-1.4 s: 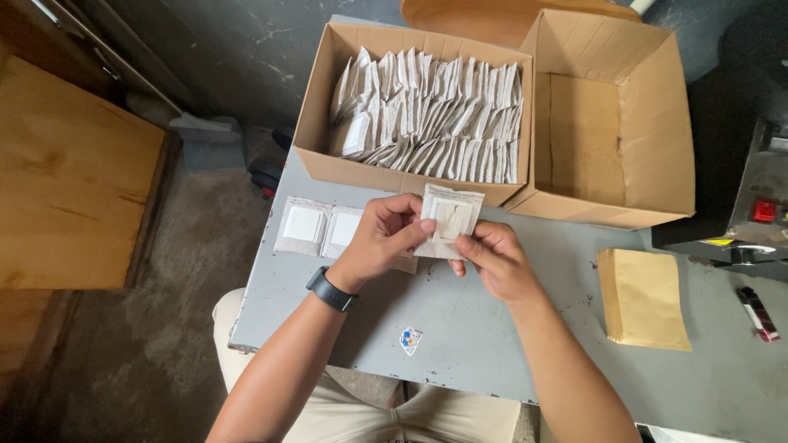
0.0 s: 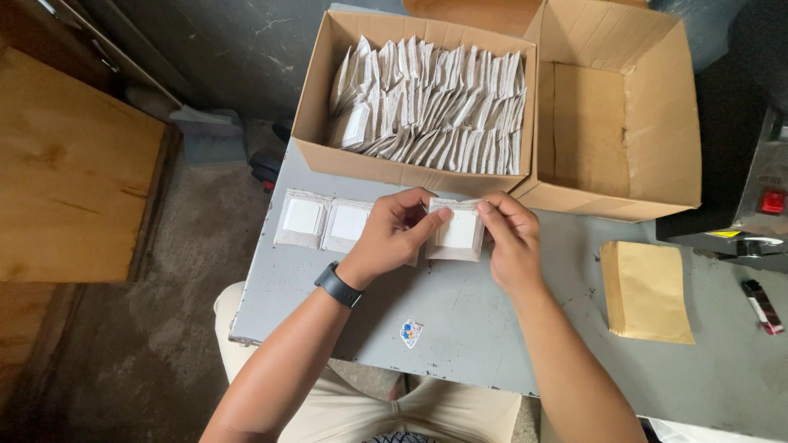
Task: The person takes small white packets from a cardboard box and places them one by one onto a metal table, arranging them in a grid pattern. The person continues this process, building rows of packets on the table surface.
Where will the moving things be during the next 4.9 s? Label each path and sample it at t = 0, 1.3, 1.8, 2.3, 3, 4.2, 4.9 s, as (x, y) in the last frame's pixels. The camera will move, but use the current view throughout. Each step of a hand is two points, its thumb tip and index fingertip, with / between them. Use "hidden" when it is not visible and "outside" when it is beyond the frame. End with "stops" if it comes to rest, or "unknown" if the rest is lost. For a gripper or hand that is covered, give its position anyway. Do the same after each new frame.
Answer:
small white packet: (456, 230) (442, 208) (447, 197) (444, 194) (462, 196) (445, 249) (441, 243)
left hand: (443, 214)/(440, 221) (445, 207)/(438, 200) (439, 201)/(435, 214) (449, 215)/(447, 207) (450, 226)/(443, 213) (412, 181)/(408, 179) (410, 180)/(408, 179)
right hand: (484, 201)/(473, 213) (448, 214)/(451, 230) (444, 222)/(445, 245) (460, 216)/(454, 224) (477, 207)/(468, 213) (453, 262)/(451, 234) (436, 255)/(442, 231)

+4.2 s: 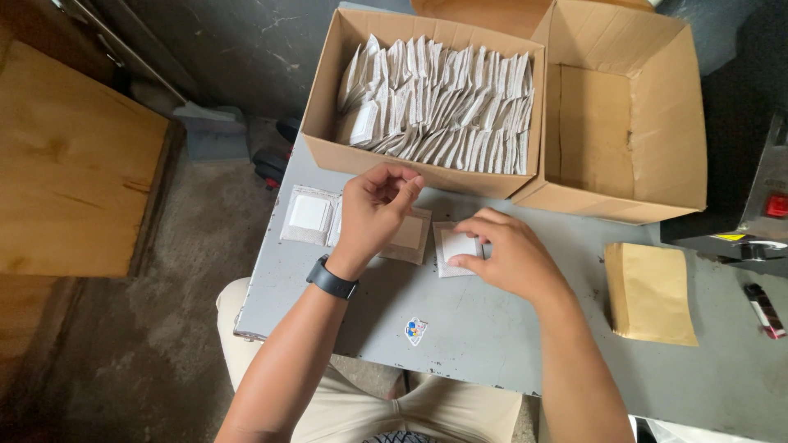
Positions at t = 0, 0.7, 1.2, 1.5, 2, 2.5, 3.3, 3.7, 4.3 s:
small white packet: (363, 123) (363, 123) (363, 123) (363, 123) (415, 153) (466, 183) (505, 200) (499, 202) (495, 195)
left hand: (421, 181)/(418, 178) (420, 180)/(418, 179) (418, 180)/(418, 178) (373, 138)/(376, 135) (351, 115)/(344, 113) (437, 159)/(440, 158) (506, 230)/(483, 238) (488, 225)/(470, 225) (484, 221)/(474, 221)
right hand: (460, 263)/(459, 234) (443, 255)/(449, 231) (442, 257)/(450, 233) (441, 240)/(457, 221) (449, 232)/(462, 219) (483, 222)/(475, 203) (501, 212)/(495, 219) (491, 218)/(489, 224) (487, 221)/(488, 226)

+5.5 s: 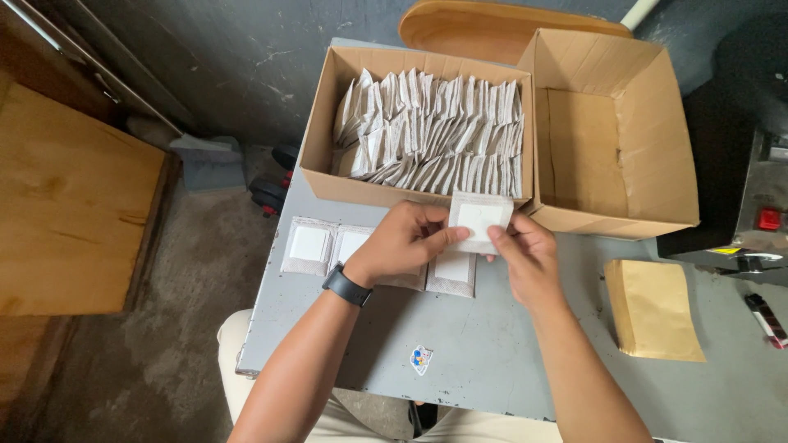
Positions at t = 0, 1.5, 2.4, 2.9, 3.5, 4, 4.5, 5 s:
small white packet: (479, 224) (480, 221) (479, 241) (480, 228) (478, 208) (476, 230) (472, 241) (443, 217)
left hand: (464, 232)/(446, 248) (483, 250)/(455, 265) (476, 270)/(434, 279) (477, 257)/(438, 273) (470, 240)/(448, 250) (479, 255)/(440, 271) (472, 253)/(434, 271) (434, 220)/(397, 246)
right hand: (489, 224)/(484, 228) (480, 234)/(470, 250) (509, 219)/(496, 221) (479, 231)/(481, 234) (480, 230)/(479, 240) (481, 233)/(471, 261) (499, 217)/(489, 246) (517, 208)/(504, 209)

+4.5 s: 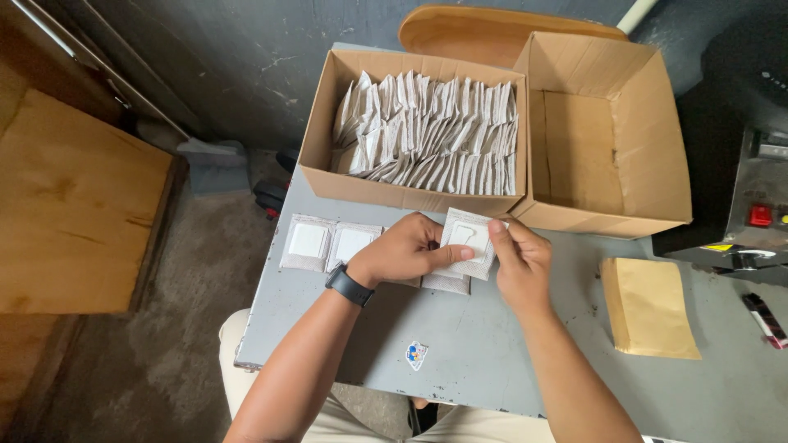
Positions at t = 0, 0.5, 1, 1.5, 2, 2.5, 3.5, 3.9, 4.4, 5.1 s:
small white packet: (469, 242) (440, 218) (298, 315) (270, 310) (271, 307) (272, 304) (275, 296) stops
small white packet: hidden hidden hidden hidden hidden hidden (394, 150) (445, 230) (467, 219) (466, 216)
left hand: (470, 255)/(433, 273) (433, 223)/(396, 248) (288, 321)/(257, 314) (333, 355)/(302, 311) (330, 354)/(301, 310) (314, 230)/(311, 207) (359, 142)/(363, 142) (425, 206)/(429, 202) (467, 248)/(442, 254) (457, 240)/(439, 263)
right hand: (497, 220)/(487, 249) (515, 211)/(502, 212) (475, 233)/(470, 233) (455, 238)/(454, 239) (452, 242)/(449, 243) (452, 237)/(448, 238) (458, 235)/(453, 230) (454, 249)/(456, 245) (478, 227)/(479, 227) (462, 241)/(460, 243)

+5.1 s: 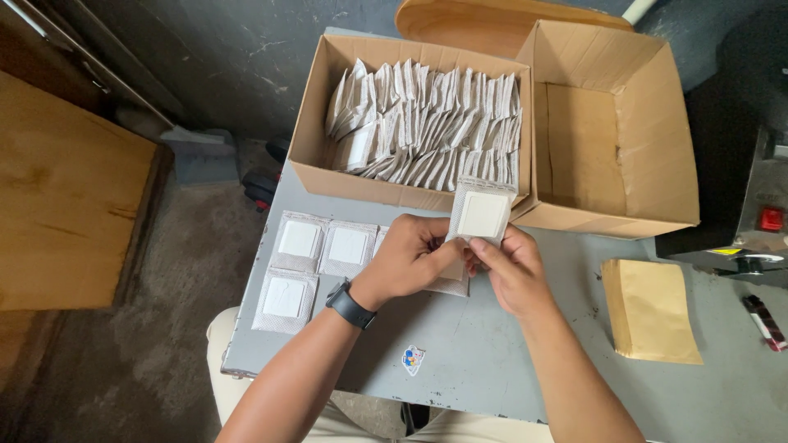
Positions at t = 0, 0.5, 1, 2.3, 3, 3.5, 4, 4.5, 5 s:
small white packet: (479, 214) (479, 213) (473, 214) (476, 245) (464, 210) (473, 205) (480, 204) (466, 220) (464, 227)
left hand: (473, 240)/(454, 265) (467, 236)/(449, 258) (446, 223)/(440, 240) (466, 247)/(453, 256) (453, 214)/(443, 225) (468, 228)/(457, 239) (451, 225)/(441, 228) (439, 214)/(441, 217) (431, 211)/(434, 222)
right hand: (473, 239)/(470, 241) (474, 242)/(468, 245) (476, 242)/(468, 242) (500, 220)/(487, 227) (475, 225)/(471, 233) (471, 231)/(469, 238) (478, 228)/(474, 233) (466, 243)/(462, 247) (473, 244)/(462, 241)

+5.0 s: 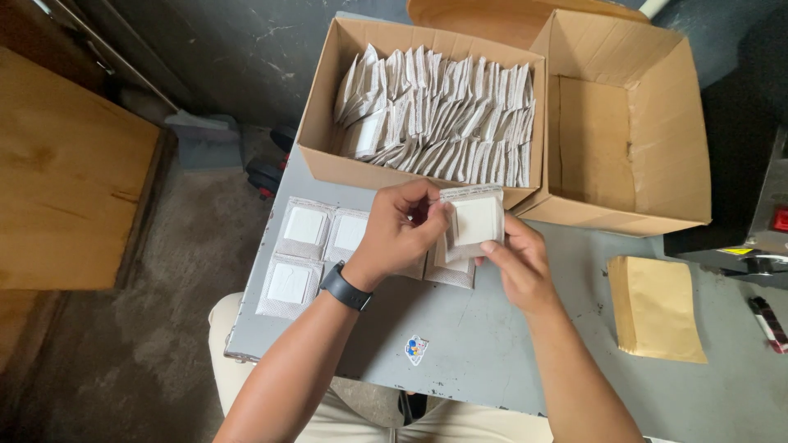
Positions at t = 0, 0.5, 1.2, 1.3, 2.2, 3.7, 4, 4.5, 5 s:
small white packet: (474, 221) (477, 235) (472, 239) (477, 240) (471, 215) (461, 217) (481, 214) (459, 205) (474, 215)
left hand: (441, 204)/(444, 215) (465, 214)/(462, 221) (463, 206)/(466, 218) (464, 211)/(468, 214) (460, 205)/(446, 222) (467, 204)/(456, 188) (467, 202)/(455, 190) (455, 210)/(440, 159) (468, 216)/(453, 173)
right hand: (482, 239)/(472, 236) (481, 230)/(480, 254) (492, 217)/(492, 217) (497, 217)/(497, 219) (462, 237)/(463, 246) (468, 234)/(470, 239) (494, 216)/(502, 212) (475, 254)/(502, 223) (525, 220)/(503, 223)

